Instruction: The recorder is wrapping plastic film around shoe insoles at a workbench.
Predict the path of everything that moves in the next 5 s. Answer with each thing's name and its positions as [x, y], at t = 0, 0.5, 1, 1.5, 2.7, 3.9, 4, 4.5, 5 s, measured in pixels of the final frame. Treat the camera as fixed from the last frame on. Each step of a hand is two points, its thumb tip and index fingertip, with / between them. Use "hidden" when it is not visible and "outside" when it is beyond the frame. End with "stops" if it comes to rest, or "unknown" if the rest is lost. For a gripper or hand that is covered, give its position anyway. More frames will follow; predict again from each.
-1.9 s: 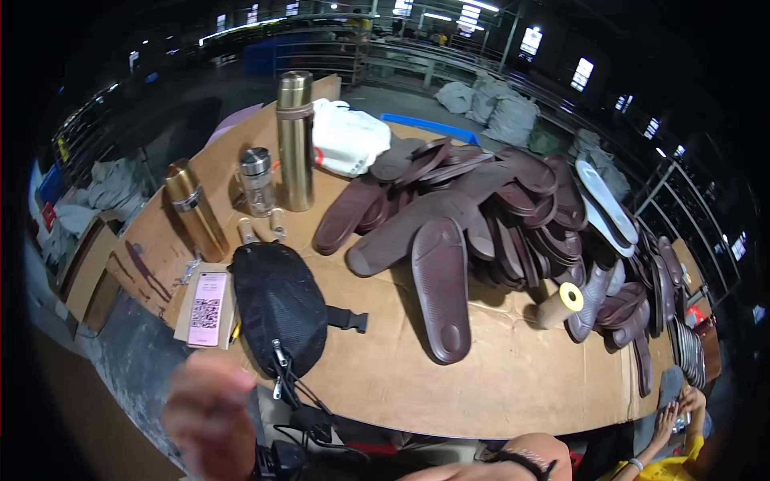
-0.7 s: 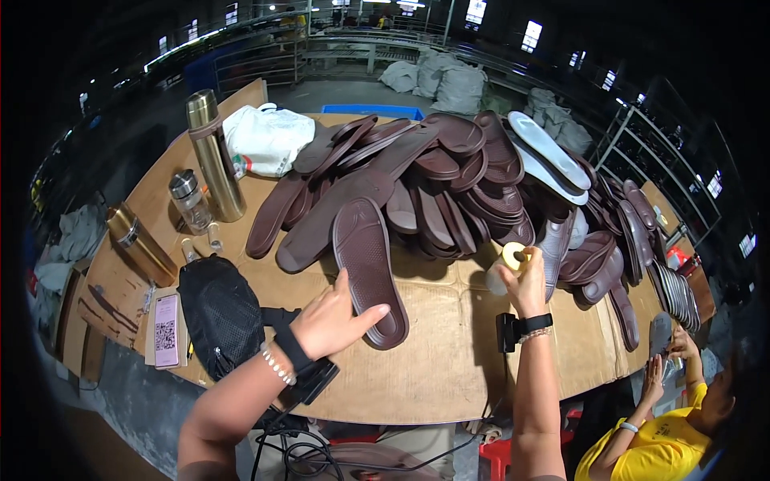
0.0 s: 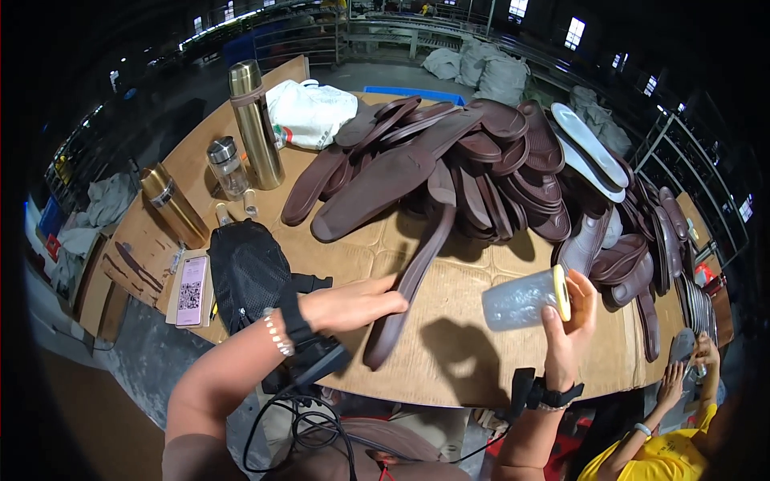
dark brown textured insole: [411, 281] [407, 329] [392, 318] [392, 318] [392, 318] [413, 330] [422, 328] [425, 330] [421, 343]
plastic film roll with yellow end: [526, 301] [456, 370] [448, 370] [450, 369] [447, 367] [476, 332] [486, 336] [495, 369] [467, 378]
left hand: [406, 305]/[406, 290] [362, 344]/[377, 321] [179, 323]/[162, 304] [184, 322]/[176, 301] [195, 285]/[216, 259] [403, 357]/[394, 313] [412, 349]/[410, 313] [402, 344]/[421, 317] [434, 356]/[445, 321]
right hand: [540, 307]/[572, 272] [472, 350]/[489, 302] [466, 350]/[475, 315] [474, 347]/[480, 319] [471, 347]/[474, 323] [486, 351]/[523, 308] [497, 354]/[534, 314] [489, 380]/[533, 328] [498, 363]/[486, 324]

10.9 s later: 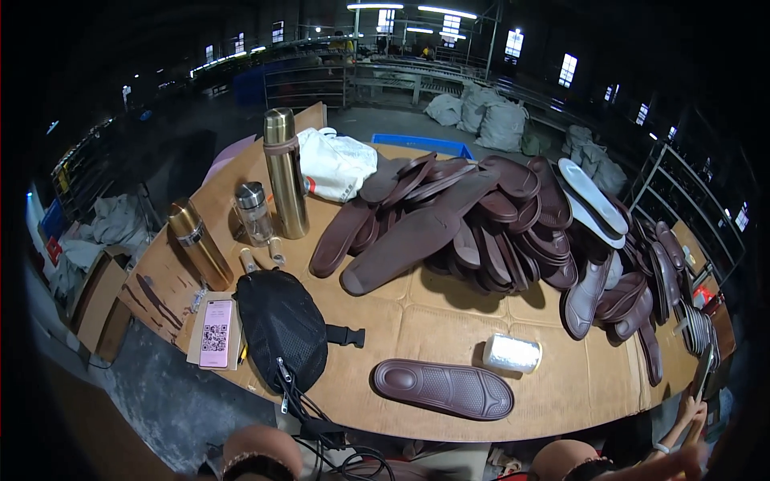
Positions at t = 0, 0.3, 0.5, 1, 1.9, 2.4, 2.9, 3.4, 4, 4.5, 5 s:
plastic film roll with yellow end: [511, 354] [511, 354] [511, 354] [511, 354] [490, 374] [445, 356] [427, 340] [431, 329] [457, 321] stops

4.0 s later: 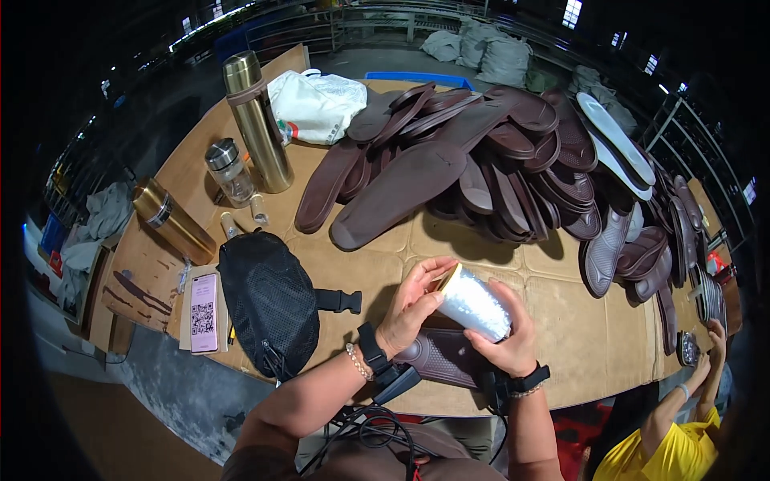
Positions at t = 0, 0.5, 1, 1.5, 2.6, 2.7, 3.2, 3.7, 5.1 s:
left hand: [441, 295]/[448, 261] [436, 304]/[450, 260] [439, 310]/[454, 260] [432, 298]/[455, 262] [433, 305]/[453, 256] [432, 300]/[448, 254] [426, 306]/[445, 252] [429, 306]/[449, 254] [443, 311]/[457, 270]
right hand: [468, 334]/[490, 284] [467, 339]/[488, 289] [470, 342]/[497, 290] [467, 345]/[489, 292] [475, 343]/[487, 297] [468, 343]/[480, 302] [467, 352]/[486, 295] [480, 335]/[480, 308] [485, 325]/[500, 288]

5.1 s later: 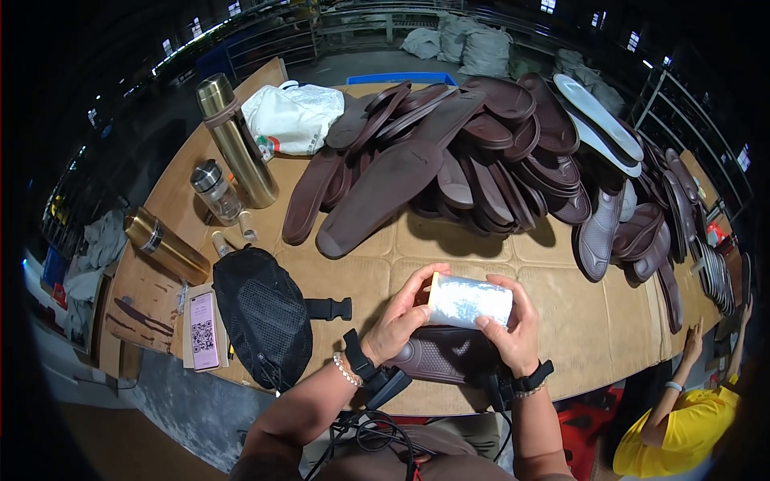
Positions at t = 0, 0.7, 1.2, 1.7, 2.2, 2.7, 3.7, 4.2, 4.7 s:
plastic film roll with yellow end: [469, 302] [476, 306] [472, 314] [481, 313] [483, 304] [478, 298] [474, 308] [470, 309] [462, 348]
left hand: [431, 310]/[443, 267] [436, 314]/[442, 271] [434, 301]/[441, 278] [443, 323]/[454, 274] [436, 310]/[445, 277] [436, 310]/[440, 270] [434, 311]/[442, 272] [429, 308]/[443, 269] [442, 317]/[460, 296]
right hand: [476, 321]/[489, 282] [490, 311]/[490, 282] [489, 311]/[490, 276] [507, 300]/[488, 285] [499, 306]/[494, 278] [503, 299]/[490, 275] [491, 304]/[486, 290] [481, 317]/[486, 290] [468, 338]/[458, 291]

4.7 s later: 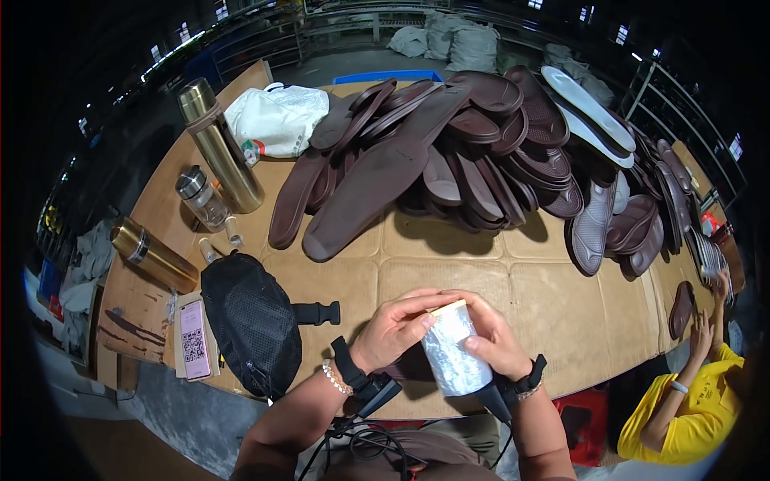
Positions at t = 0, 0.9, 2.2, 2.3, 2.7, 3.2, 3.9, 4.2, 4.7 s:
plastic film roll with yellow end: [455, 349] [460, 316] [467, 312] [468, 312] [465, 313] [473, 298] [464, 304] [458, 320] [492, 395]
left hand: [432, 318]/[451, 296] [436, 320]/[436, 304] [436, 320]/[434, 305] [436, 320]/[434, 305] [434, 313]/[431, 306] [427, 305]/[429, 289] [433, 307]/[430, 300] [427, 307]/[426, 302] [478, 377]/[474, 369]
right hand: [460, 339]/[449, 290] [445, 344]/[473, 297] [445, 336]/[473, 300] [445, 335]/[472, 300] [444, 336]/[471, 301] [456, 321]/[484, 286] [446, 330]/[473, 288] [442, 339]/[476, 286] [490, 393]/[504, 358]

